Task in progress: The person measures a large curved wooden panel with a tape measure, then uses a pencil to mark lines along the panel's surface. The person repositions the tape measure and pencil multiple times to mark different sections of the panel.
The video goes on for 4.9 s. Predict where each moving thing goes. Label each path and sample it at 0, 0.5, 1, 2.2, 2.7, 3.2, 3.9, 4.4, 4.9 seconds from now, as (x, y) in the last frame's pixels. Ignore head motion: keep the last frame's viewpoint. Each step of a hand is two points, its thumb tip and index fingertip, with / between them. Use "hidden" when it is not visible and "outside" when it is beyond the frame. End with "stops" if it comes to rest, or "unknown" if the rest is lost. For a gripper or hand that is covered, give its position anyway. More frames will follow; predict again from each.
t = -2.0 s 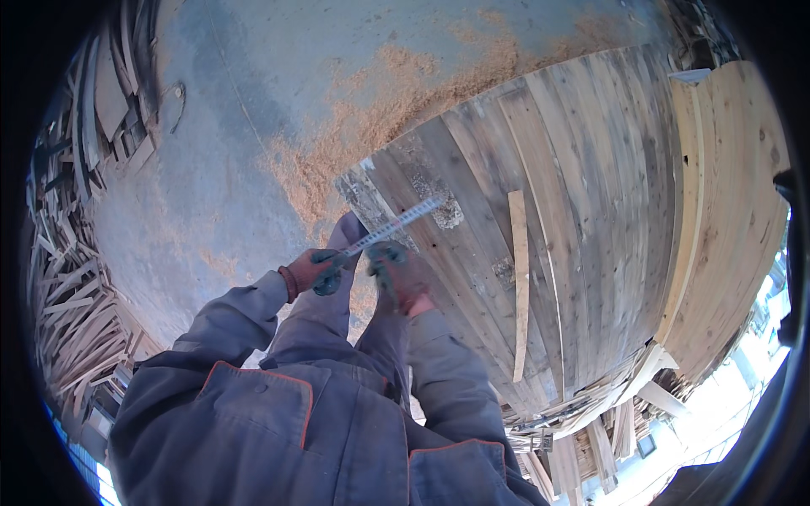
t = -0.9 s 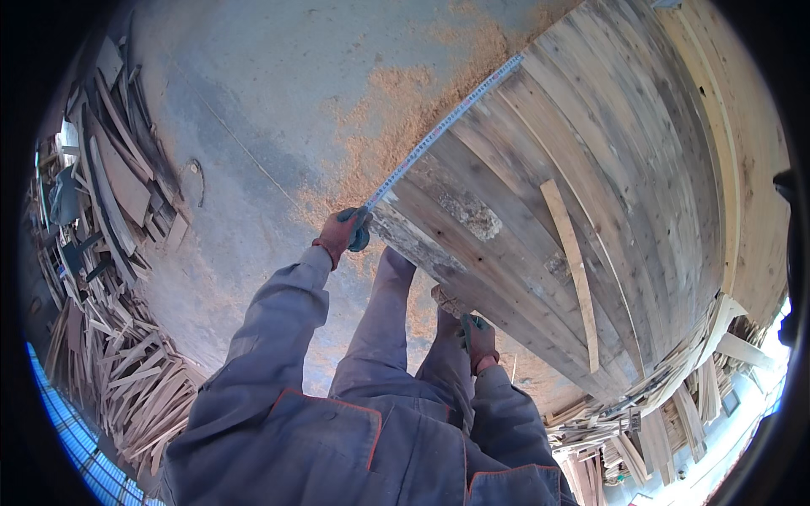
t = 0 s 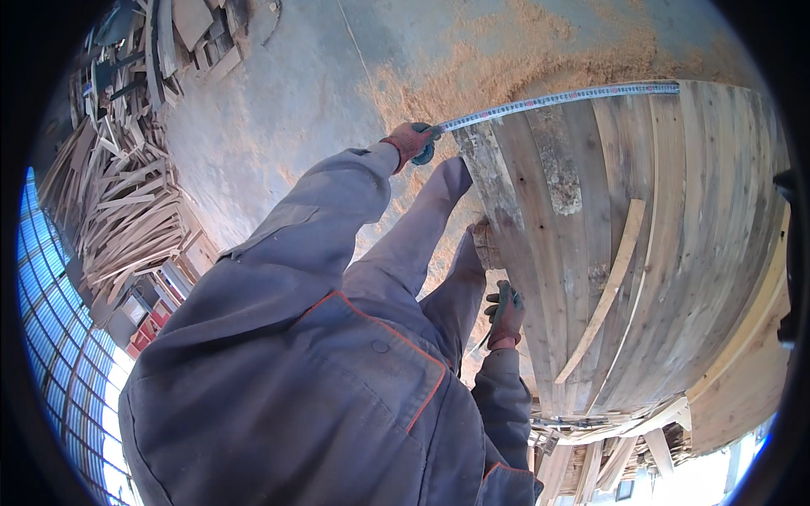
tape measure: (423, 151) (398, 156) (416, 148) (410, 154) stops
left hand: (437, 131)/(437, 140) (411, 133)/(416, 138) (435, 123)/(437, 134) (427, 134)/(429, 144) stops

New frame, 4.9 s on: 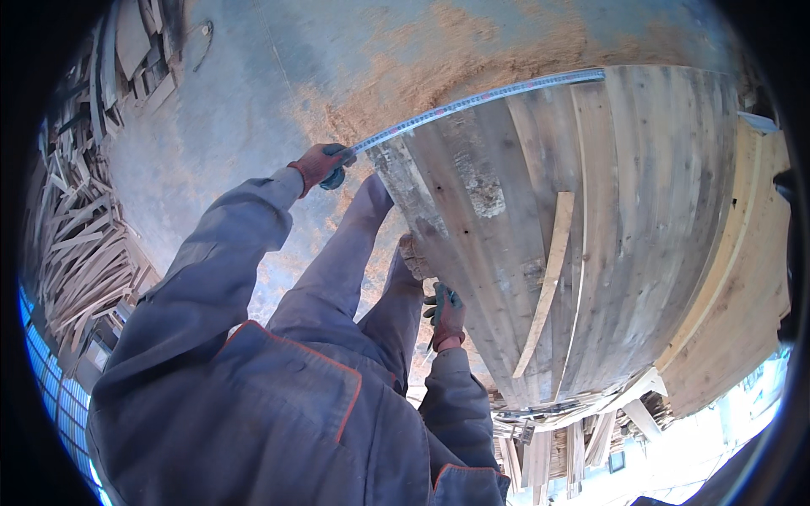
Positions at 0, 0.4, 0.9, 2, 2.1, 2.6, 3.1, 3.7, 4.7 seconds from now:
tape measure: (333, 176) (336, 174) (337, 178) (335, 236) (328, 241) (300, 150) (325, 162) (446, 121) (516, 93)
left hand: (349, 152)/(351, 161) (353, 150)/(355, 159) (353, 153)/(353, 163) (356, 204)/(370, 207) (355, 209)/(369, 215) (362, 84)/(378, 88) (446, 69)/(448, 79) (589, 73)/(572, 72) (604, 77)/(593, 70)
right hand: (441, 285)/(435, 286) (442, 286)/(435, 287) (441, 285)/(434, 289) (350, 248)/(346, 235) (348, 237)/(342, 225) (324, 131)/(318, 124) (356, 139)/(347, 135) (467, 105)/(453, 102) (527, 90)/(514, 90)

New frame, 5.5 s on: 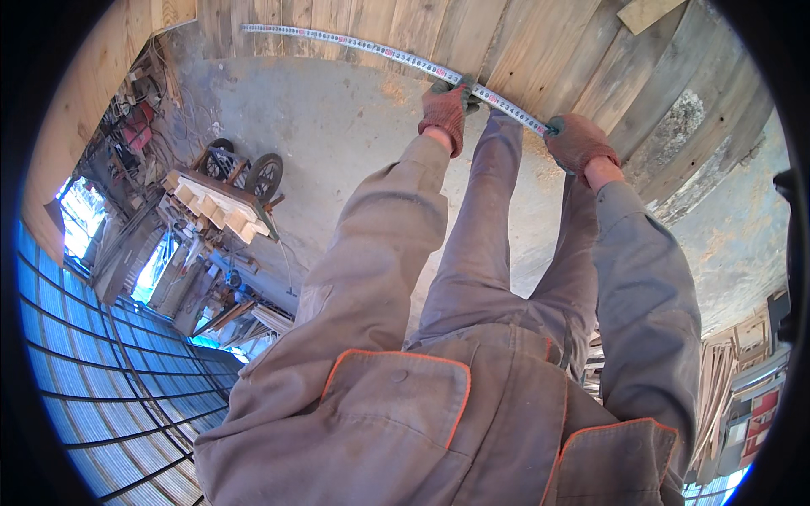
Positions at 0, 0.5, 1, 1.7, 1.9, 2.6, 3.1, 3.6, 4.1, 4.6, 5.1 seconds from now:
tape measure: (557, 134) (556, 133) (554, 136) (543, 241) (548, 256) (538, 283) (542, 292) (561, 315) (593, 307) (670, 369) (704, 374)
left hand: (468, 79)/(468, 80) (466, 78)/(467, 79) (459, 83)/(463, 81) (528, 207)/(533, 202) (516, 198)/(522, 199) (471, 178)/(475, 179) (452, 146)/(463, 151) (397, 84)/(390, 77) (601, 241)/(608, 228) (665, 235)/(654, 231) (698, 234)/(684, 215)
right hand: (553, 136)/(551, 136) (551, 136)/(558, 135) (550, 140)/(555, 140) (534, 231)/(533, 234) (534, 244)/(534, 243) (518, 282)/(531, 272) (526, 272)/(531, 252) (544, 287)/(553, 258) (573, 314)/(581, 283) (675, 352)/(681, 332) (720, 361)/(718, 345)

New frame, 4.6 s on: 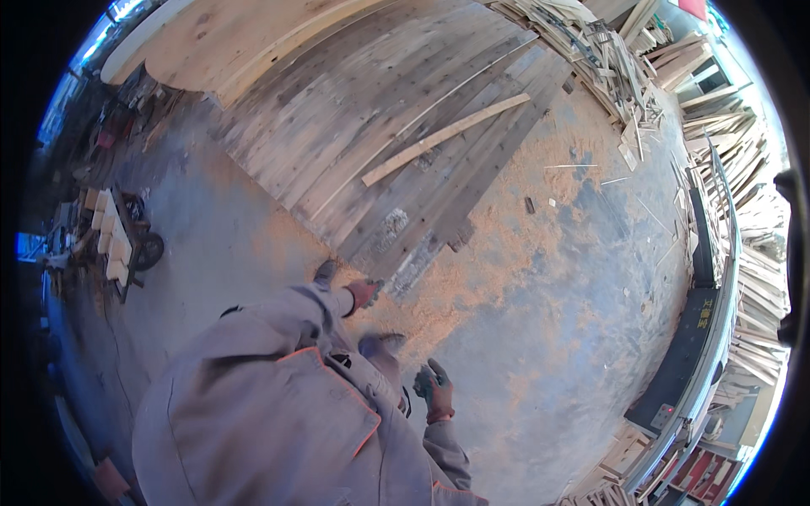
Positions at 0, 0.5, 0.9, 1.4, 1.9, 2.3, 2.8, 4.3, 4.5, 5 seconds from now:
tape measure: (425, 382) (496, 404) (566, 331) (596, 238) (597, 189) (575, 148) (516, 128) (505, 114) stops
green pencil: hidden (486, 428) hidden hidden hidden hidden hidden (525, 73) stops
left hand: (382, 282)/(380, 291) (421, 294)/(410, 289) (544, 280)/(540, 285) (569, 204)/(571, 213) (576, 171)/(580, 179) (563, 139)/(569, 144) (515, 126)/(510, 135) (485, 87)/(467, 75) stops
right hand: (427, 373)/(430, 361) (506, 388)/(498, 383) (568, 318)/(557, 313) (587, 217)/(578, 224) (597, 171)/(591, 171) (595, 138)/(591, 137) (593, 112)/(589, 115) (510, 58)/(511, 67) stops

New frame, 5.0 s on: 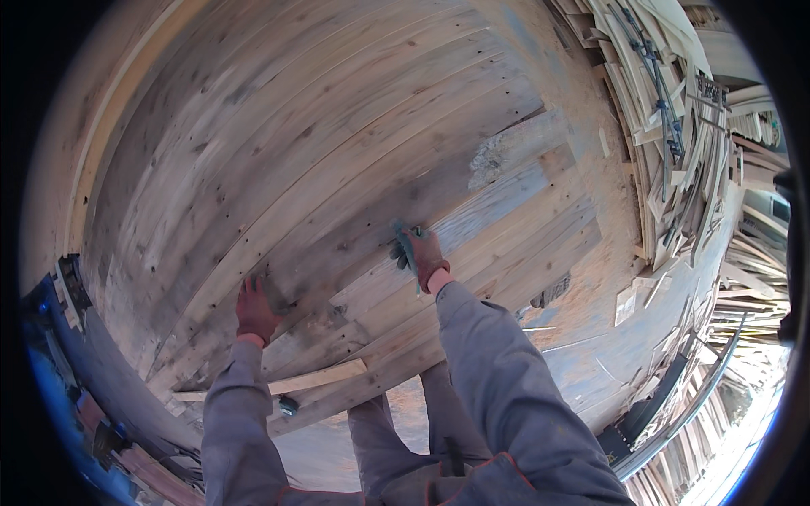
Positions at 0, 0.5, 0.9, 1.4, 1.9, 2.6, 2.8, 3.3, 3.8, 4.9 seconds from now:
green pencil: (414, 269) (397, 244) (393, 243) (401, 243) (408, 247) (438, 239) (442, 236) (448, 230) (444, 233) (443, 237)
left hand: (285, 313)/(256, 275) (284, 315)/(252, 279) (280, 311)/(250, 274) (283, 310)/(253, 272) (286, 307)/(256, 273) (275, 311)/(252, 279) (274, 307)/(253, 277) (279, 301)/(256, 270) (269, 308)/(249, 275) (254, 318)/(235, 285)
right hand: (400, 226)/(396, 236) (391, 232)/(387, 240) (388, 225)/(386, 235) (391, 223)/(390, 227) (408, 229)/(411, 223) (416, 193)/(414, 207) (420, 191)/(419, 204) (423, 185)/(424, 200) (416, 189)/(419, 205) (415, 195)/(418, 205)

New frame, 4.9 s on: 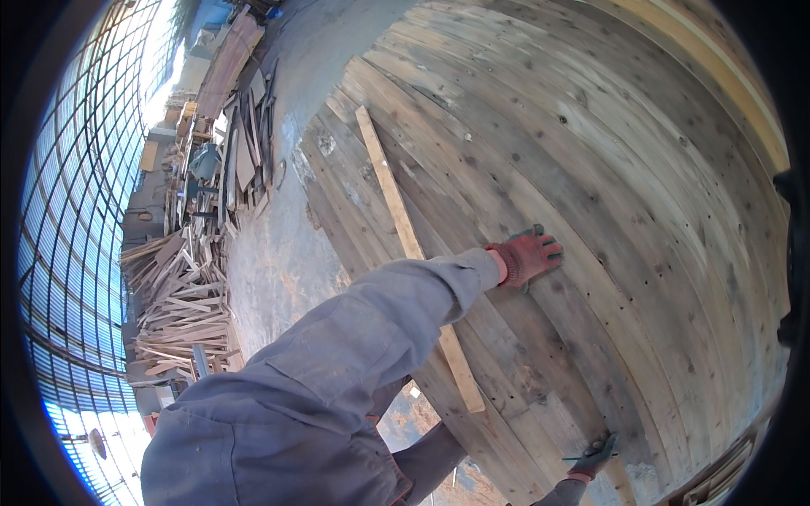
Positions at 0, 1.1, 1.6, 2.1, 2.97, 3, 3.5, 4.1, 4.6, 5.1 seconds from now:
green pencil: (581, 458) (578, 462) (588, 450) (588, 443) (587, 448) (587, 447) (578, 455) (576, 466) stops
left hand: (519, 284)/(557, 260) (510, 289)/(552, 260) (527, 314)/(567, 284) (524, 315)/(568, 284) (530, 321)/(573, 293) (530, 322)/(573, 293) (536, 330)/(577, 304) (531, 257)/(489, 228) (518, 218)/(467, 214) (520, 218)/(472, 209)
right hand: (617, 435)/(608, 434) (609, 444)/(600, 445) (604, 440)/(598, 440) (601, 437)/(597, 436) (604, 440)/(598, 439) (603, 440)/(598, 439) (603, 445)/(599, 440) (609, 454)/(603, 445) (614, 452)/(604, 451) (617, 451)/(606, 451)

